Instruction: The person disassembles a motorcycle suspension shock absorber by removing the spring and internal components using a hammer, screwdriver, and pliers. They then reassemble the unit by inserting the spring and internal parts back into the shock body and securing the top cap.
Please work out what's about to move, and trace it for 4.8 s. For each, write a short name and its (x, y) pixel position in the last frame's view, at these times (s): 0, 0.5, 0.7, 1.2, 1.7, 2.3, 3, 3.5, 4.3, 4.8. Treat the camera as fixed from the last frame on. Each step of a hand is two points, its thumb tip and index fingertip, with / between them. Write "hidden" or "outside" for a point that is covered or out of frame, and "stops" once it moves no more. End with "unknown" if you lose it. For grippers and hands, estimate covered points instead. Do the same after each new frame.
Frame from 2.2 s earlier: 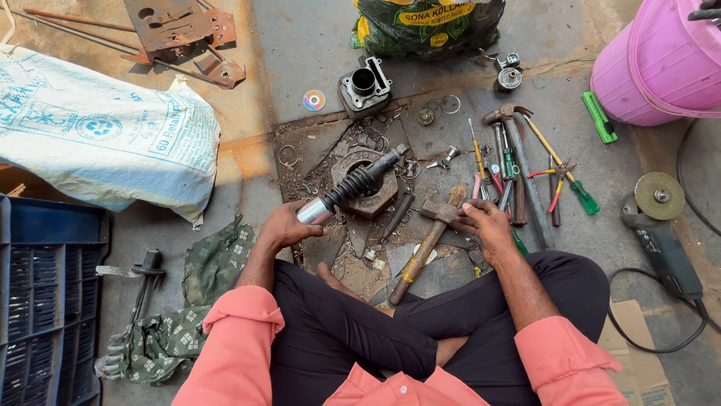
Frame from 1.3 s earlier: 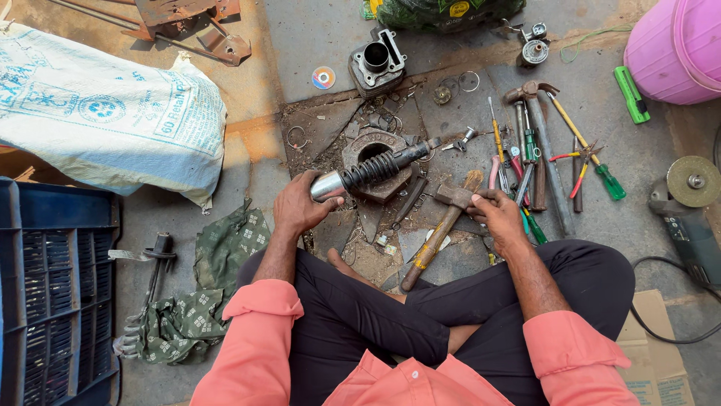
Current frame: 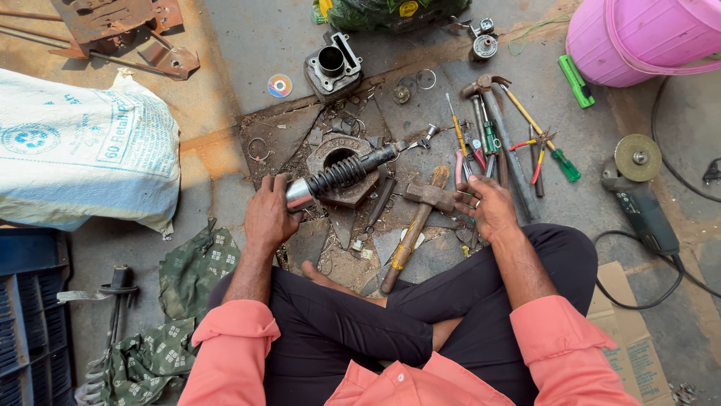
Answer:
shock absorber with black coil spring: (336, 177) (342, 175) (340, 175) (336, 173) (338, 176) (335, 174) (335, 173) (333, 173) (331, 177) (315, 179)
steel chisel with mushroomed head: (470, 177) (470, 177) (496, 199) (482, 153) (413, 136) (392, 132) (372, 143) (369, 149) (355, 170) (367, 176)
left hand: (303, 214)/(287, 175) (302, 211)/(294, 175) (303, 211)/(295, 175) (297, 210)/(290, 173) (298, 213)/(291, 174) (299, 213)/(288, 173) (300, 211)/(286, 172) (306, 212)/(273, 173) (332, 202)/(301, 151) (383, 164)/(390, 131)
right hand: (474, 179)/(473, 178) (504, 167)/(516, 166) (478, 199)/(507, 212) (473, 165)/(469, 168) (388, 150)/(399, 142) (380, 145)/(393, 146) (363, 155)/(378, 149) (374, 152)/(390, 145) (361, 164)/(375, 155) (369, 160)/(375, 154)

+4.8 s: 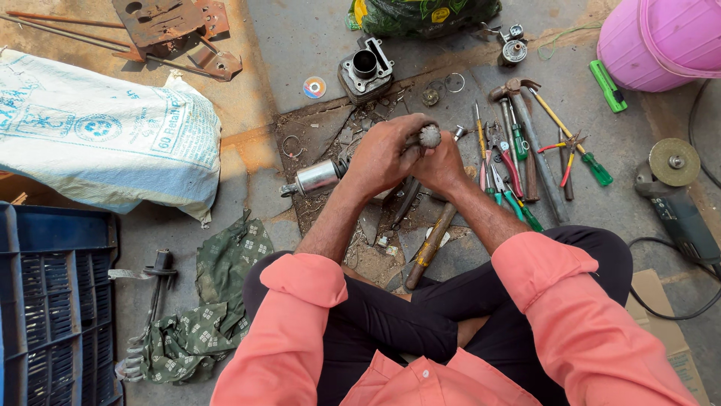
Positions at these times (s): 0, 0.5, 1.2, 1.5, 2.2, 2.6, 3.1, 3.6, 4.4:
shock absorber with black coil spring: (351, 167) (371, 163) (371, 159) (374, 161) (363, 166) stops
small sledgehammer with yellow-taped wooden handle: (438, 230) (438, 230) (438, 230) (438, 230) (438, 230) (450, 217) (446, 216) (446, 219) (440, 220)
steel chisel with mushroomed head: (421, 140) (429, 126) (428, 119) (429, 111) (436, 99) (432, 97) (407, 109) (395, 147) (405, 141)
left hand: (420, 152)/(428, 120) (375, 175)/(373, 148) (376, 174)/(375, 145) (377, 173)/(375, 145) (455, 103)/(452, 83) (450, 99)/(442, 89) (418, 115)/(412, 104) (410, 147)/(399, 133) (421, 141)/(411, 124)
right hand: (405, 150)/(411, 145) (405, 136)/(417, 126) (407, 134)/(419, 132) (407, 131)/(421, 127) (423, 134)/(429, 130) (451, 199)/(470, 194) (441, 220)/(461, 215) (440, 218)/(458, 214) (433, 220)/(450, 213)

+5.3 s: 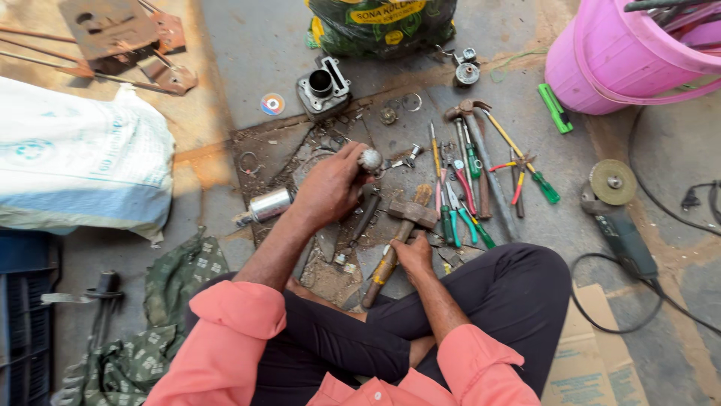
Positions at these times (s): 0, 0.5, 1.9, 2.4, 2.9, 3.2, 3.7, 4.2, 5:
shock absorber with black coil spring: (309, 192) (309, 192) (309, 192) (309, 192) (309, 192) (309, 192) (309, 192) (309, 192) (338, 243)
small sledgehammer with yellow-taped wooden handle: (399, 241) (403, 240) (441, 217) (444, 166) (428, 225) (432, 228) (438, 216) (426, 219) (426, 219)
steel chisel with mushroomed head: (363, 169) (354, 158) (360, 171) (350, 176) (254, 159) (253, 196) (286, 205) (406, 193) (475, 198)
left hand: (369, 177)/(366, 155) (368, 168)/(361, 141) (372, 177)/(372, 160) (363, 181)/(360, 167) (286, 150)/(285, 147) (269, 194)/(261, 190) (299, 208)/(289, 208) (382, 192)/(371, 180) (318, 236)/(323, 224)
right hand: (392, 238)/(406, 233) (395, 238)/(411, 233) (431, 229)/(433, 214) (437, 192)/(428, 153) (427, 216)/(423, 222) (423, 217)/(425, 221) (425, 207)/(438, 207) (409, 225)/(409, 224) (480, 210)/(501, 199)

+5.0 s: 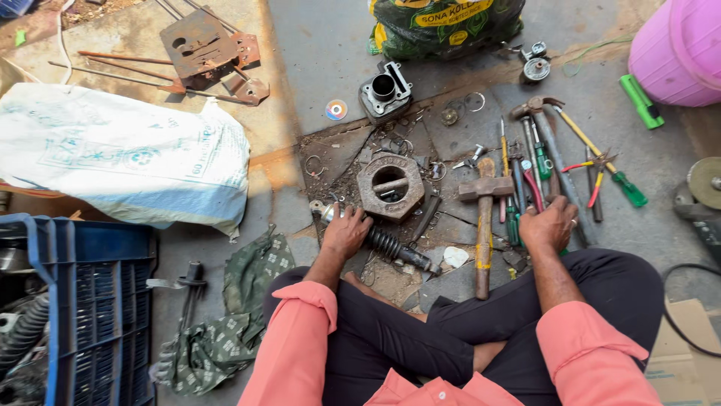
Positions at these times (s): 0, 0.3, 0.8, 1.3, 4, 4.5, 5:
shock absorber with black coil spring: (377, 239) (356, 238) (350, 188) (348, 183) (272, 204) (332, 192) (340, 195)
steel chisel with mushroomed head: (520, 197) (503, 193) (485, 201) stops
long screwdriver with yellow-sleeved shaft and dark green handle: hidden hidden hidden hidden hidden (405, 220) (418, 206)
left hand: (360, 231)/(364, 220) (332, 249)/(338, 222) (347, 216)/(331, 191) (348, 214)/(330, 194) (307, 218)/(285, 201) (340, 219)/(320, 197) (343, 224)/(327, 196)
right hand: (524, 210)/(547, 200) (511, 200)/(534, 191) (493, 198)/(514, 182) (448, 214)/(455, 203) unknown

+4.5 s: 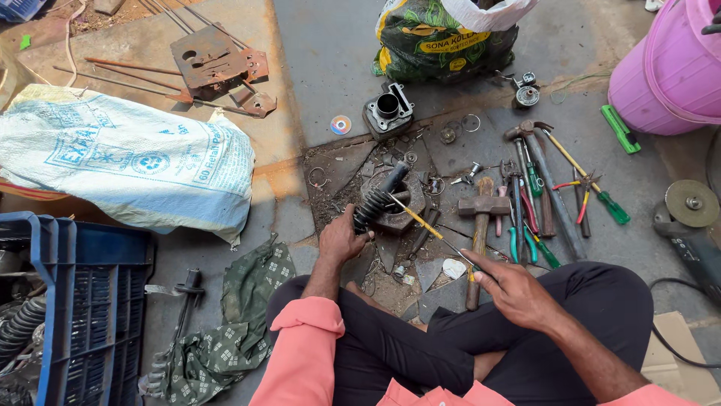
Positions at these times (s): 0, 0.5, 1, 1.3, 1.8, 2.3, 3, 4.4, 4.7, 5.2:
shock absorber with black coil spring: (374, 205) (377, 210) (378, 210) (378, 207) (379, 200) (384, 198) (360, 197) (381, 215) (358, 218) (353, 234)
long screwdriver with yellow-sleeved shaft and dark green handle: (440, 236) (457, 221) (446, 226) (426, 241) (406, 241) (399, 244) (391, 239) (441, 249) (420, 268) (430, 272)
left hand: (372, 235)/(352, 213) (376, 240)/(360, 212) (379, 239)/(359, 216) (378, 238)/(358, 220) (377, 233)/(359, 216) (372, 231)/(361, 216) (371, 228)/(348, 219) (393, 239)/(376, 204) (381, 207)/(362, 213) (359, 220)/(355, 211)
right hand: (478, 275)/(466, 248) (488, 236)/(468, 220) (476, 254)/(463, 234) (448, 285)/(442, 256) (405, 284)/(411, 258) (391, 270)/(400, 252) (388, 260)/(392, 244) (459, 292)/(454, 258) (447, 320)/(437, 277) (464, 315)/(447, 275)

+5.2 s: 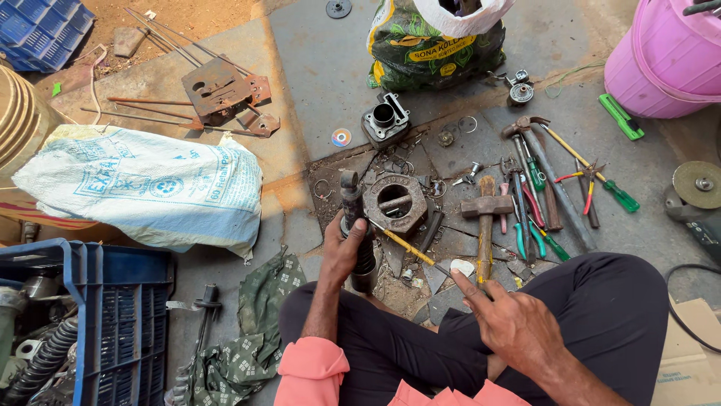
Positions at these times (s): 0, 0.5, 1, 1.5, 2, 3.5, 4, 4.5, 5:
shock absorber with black coil spring: (358, 233) (349, 240) (340, 243) (342, 237) (346, 234) (398, 226) stops
long screwdriver with yellow-sleeved shaft and dark green handle: (435, 265) (418, 269) (400, 274) (399, 267) (395, 260) (445, 124) (439, 122) (416, 139) (485, 232)
left hand: (363, 218)/(359, 212) (341, 227)/(359, 225) (337, 235)/(348, 229) (346, 227)/(335, 208) (367, 235)/(353, 219) (419, 240)/(393, 212) (421, 234)/(392, 216) (411, 232)/(390, 212) (412, 239)/(389, 214)
right hand: (471, 305)/(451, 267) (444, 304)/(438, 274) (417, 299)/(411, 286) (415, 297)/(415, 284) (416, 285)/(408, 292) (421, 191)/(435, 169) (422, 185)/(432, 169) (423, 191)/(427, 166) (561, 243)/(514, 221)

